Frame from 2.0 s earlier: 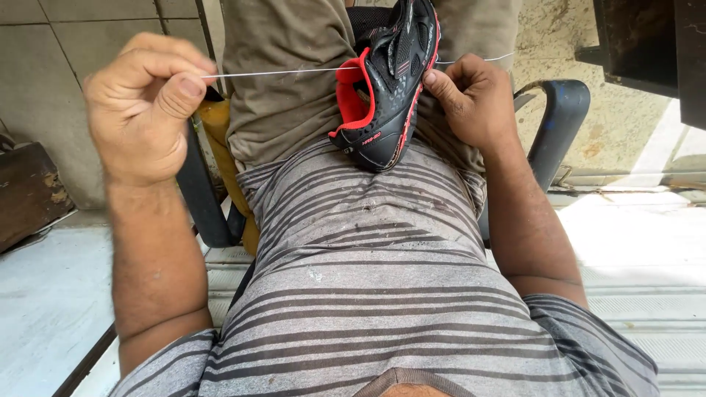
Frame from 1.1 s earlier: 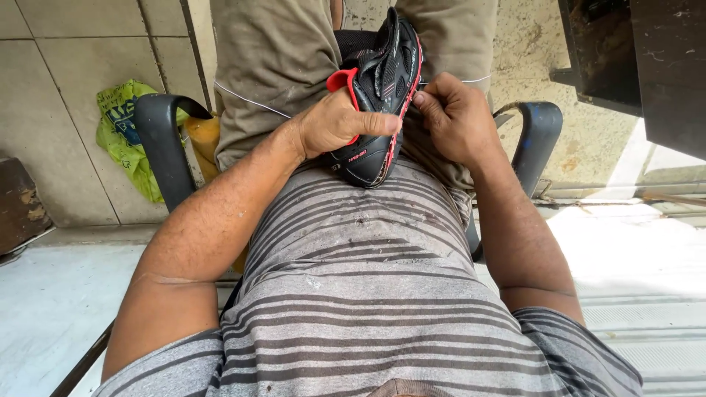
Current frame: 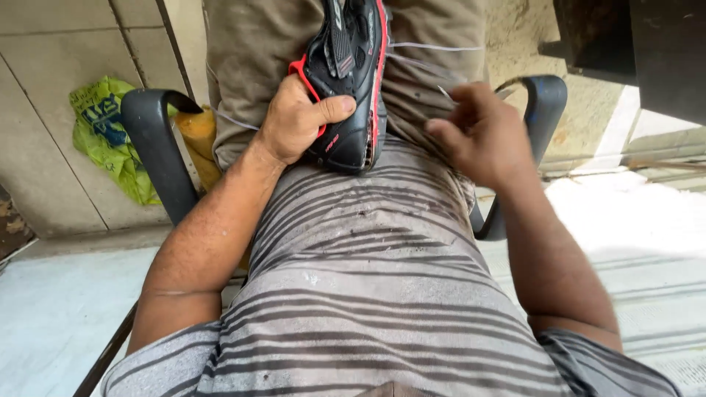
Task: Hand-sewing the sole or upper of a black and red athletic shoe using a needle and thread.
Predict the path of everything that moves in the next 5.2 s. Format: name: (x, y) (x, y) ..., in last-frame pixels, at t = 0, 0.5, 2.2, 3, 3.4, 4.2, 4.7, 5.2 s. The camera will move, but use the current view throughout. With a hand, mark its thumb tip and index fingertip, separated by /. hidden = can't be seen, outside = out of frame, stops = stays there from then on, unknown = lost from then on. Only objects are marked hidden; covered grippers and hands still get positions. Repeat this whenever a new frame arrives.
black and red athletic shoe: (346, 77) (347, 81) (361, 84) (354, 93) stops
orange-handled sewing awl: hidden (451, 134) (451, 134) (451, 134) (451, 134) (476, 144) (466, 135) (466, 129)
white sewing thread: (425, 61) (419, 60) (462, 58) (245, 125) (441, 85) stops
left hand: (354, 103)/(360, 79) (351, 107)/(359, 87) (271, 110)/(233, 59) (297, 183)/(270, 208) (160, 137)/(89, 108) (355, 110)/(337, 18) (353, 114)/(337, 27) (352, 116)/(343, 31)
right hand: (428, 126)/(450, 98) (446, 65)/(449, 76) (653, 91)/(683, 38) (364, 108)/(413, 91) (423, 112)/(462, 66) (471, 167)/(464, 139) (461, 155)/(456, 132) (461, 146)/(451, 126)

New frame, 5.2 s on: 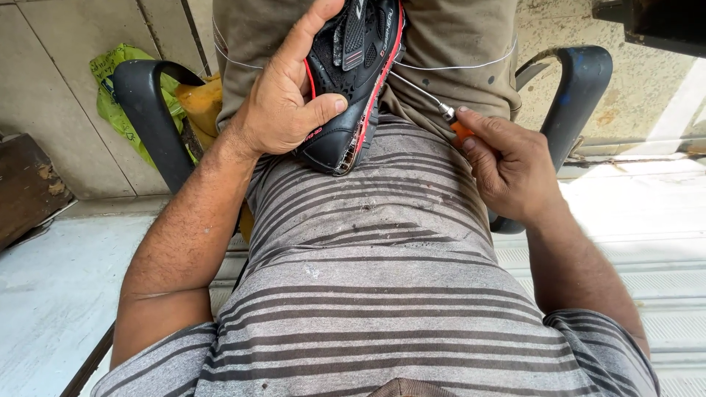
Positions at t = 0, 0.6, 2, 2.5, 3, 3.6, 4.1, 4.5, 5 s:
black and red athletic shoe: (351, 77) (355, 78) (355, 72) (354, 70) (359, 73) (370, 65) (386, 75) (395, 69) (410, 69)
orange-handled sewing awl: (459, 126) (462, 118) (453, 91) (456, 103) (452, 104) (520, 110) hidden hidden hidden
white sewing thread: (450, 68) (450, 68) (450, 68) (450, 68) (450, 68) (450, 68) (450, 68) (324, 77) (239, 58)
left hand: (345, 100)/(334, 2) (351, 98)/(346, 4) (352, 90)/(360, 5) (351, 89)/(361, 4) (355, 91)/(362, 8) (378, 122)/outside (395, 148)/(364, 20) (290, 90)/(292, 97) (331, 17)/(333, 20)
right hand: (467, 138)/(459, 114) (466, 132)/(456, 104) (453, 118)/(441, 91) (450, 116)/(439, 88) (443, 118)/(433, 91) (413, 62)/(417, 53) (426, 62)/(437, 67) (435, 58)/(448, 67) (449, 62)/(460, 69)

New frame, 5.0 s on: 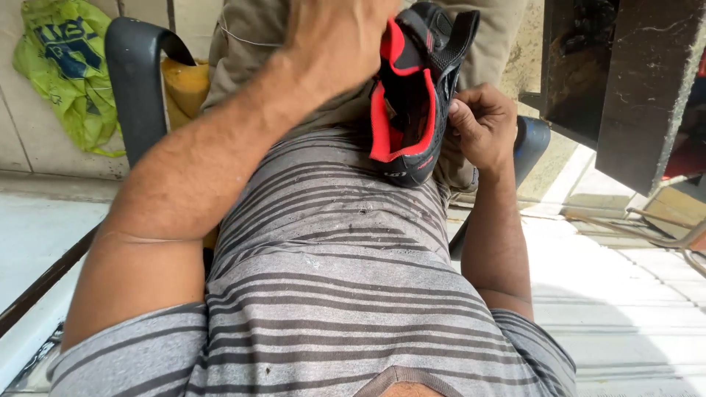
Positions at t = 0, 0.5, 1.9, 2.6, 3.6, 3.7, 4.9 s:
black and red athletic shoe: (415, 97) (417, 90) (425, 95) (403, 85) (421, 78) (417, 83) (429, 80)
white sewing thread: (254, 43) hidden (267, 75) (462, 100) (445, 82) (452, 93) hidden
right hand: (451, 99)/(456, 107) (453, 99)/(459, 109) (427, 97)/(433, 99) (494, 127)/(525, 151) (463, 88)/(468, 101) (464, 127)/(470, 134) unknown

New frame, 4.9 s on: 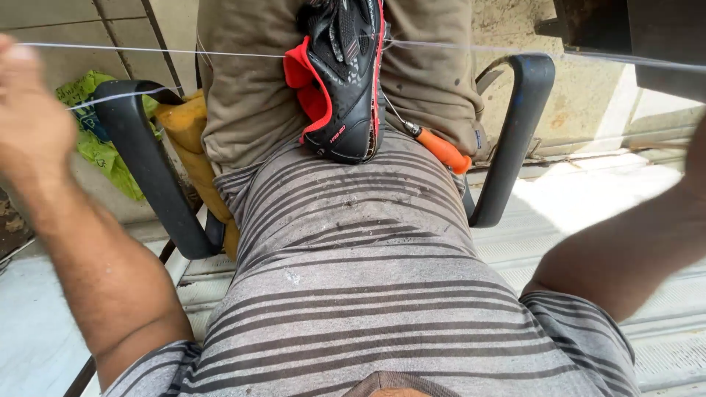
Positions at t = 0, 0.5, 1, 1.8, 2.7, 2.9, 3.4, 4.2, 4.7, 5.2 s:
black and red athletic shoe: (342, 75) (342, 75) (342, 75) (342, 75) (352, 83) (358, 78) (351, 82) (354, 76) stops
orange-handled sewing awl: (434, 143) (434, 143) (434, 143) (434, 143) (473, 153) (456, 155) (446, 144) (443, 125) (440, 124) (437, 120)
white sewing thread: hidden (434, 54) (406, 70) (400, 88) (461, 44) stops

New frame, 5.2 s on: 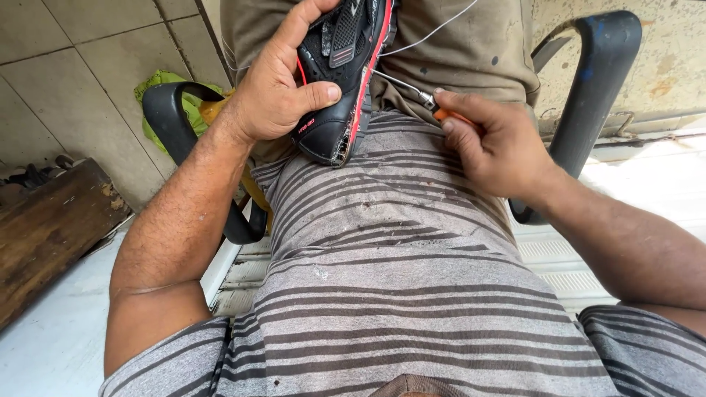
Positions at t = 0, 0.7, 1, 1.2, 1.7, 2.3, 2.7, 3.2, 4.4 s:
black and red athletic shoe: (340, 68) (338, 68) (338, 67) (337, 66) (337, 67) (335, 65) (344, 63) (368, 44) (368, 56)
orange-handled sewing awl: (441, 112) (426, 103) (436, 112) (435, 112) (434, 106) (429, 104) (421, 95) (523, 88) hidden
white sewing thread: (432, 33) (432, 33) (432, 33) (432, 33) (432, 33) (432, 33) (432, 33) (432, 33) (227, 100)
left hand: (341, 90)/(336, 1) (339, 88)/(336, 1) (339, 89)/outside (339, 86)/outside (339, 88)/(333, 0) (338, 87)/outside (343, 89)/outside (372, 75)/outside (363, 118)/(360, 92)
right hand: (446, 124)/(438, 96) (441, 120)/(430, 93) (439, 124)/(433, 93) (438, 123)/(431, 91) (435, 117)/(429, 88) (431, 116)/(424, 82) (419, 108)/(409, 72) (418, 36)/(422, 37) (419, 39)/(424, 45)

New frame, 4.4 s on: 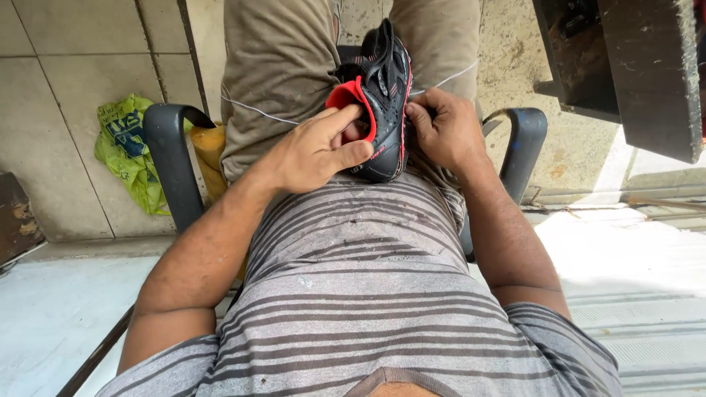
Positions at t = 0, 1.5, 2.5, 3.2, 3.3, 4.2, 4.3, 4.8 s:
black and red athletic shoe: (377, 105) (373, 117) (369, 112) (352, 113) (355, 116) (363, 118) (365, 118) (370, 122)
orange-handled sewing awl: hidden (454, 181) (557, 160) (401, 144) stops
white sewing thread: (270, 116) (437, 98) (438, 123) (408, 104) (408, 104) (414, 122) (414, 122) (428, 142)
left hand: (374, 148)/(365, 131) (390, 172)/(378, 112) (385, 166)/(371, 107) (359, 151)/(358, 119) (361, 153)/(359, 118) (370, 151)/(368, 129) (370, 150)/(369, 131) (379, 162)/(380, 131)
right hand: (409, 101)/(411, 106) (423, 139)/(425, 147) (491, 141)/(472, 140) (405, 150)/(413, 131) (407, 131)/(426, 115) (439, 137)/(454, 130) (445, 137)/(459, 129) (483, 198)/(488, 191)

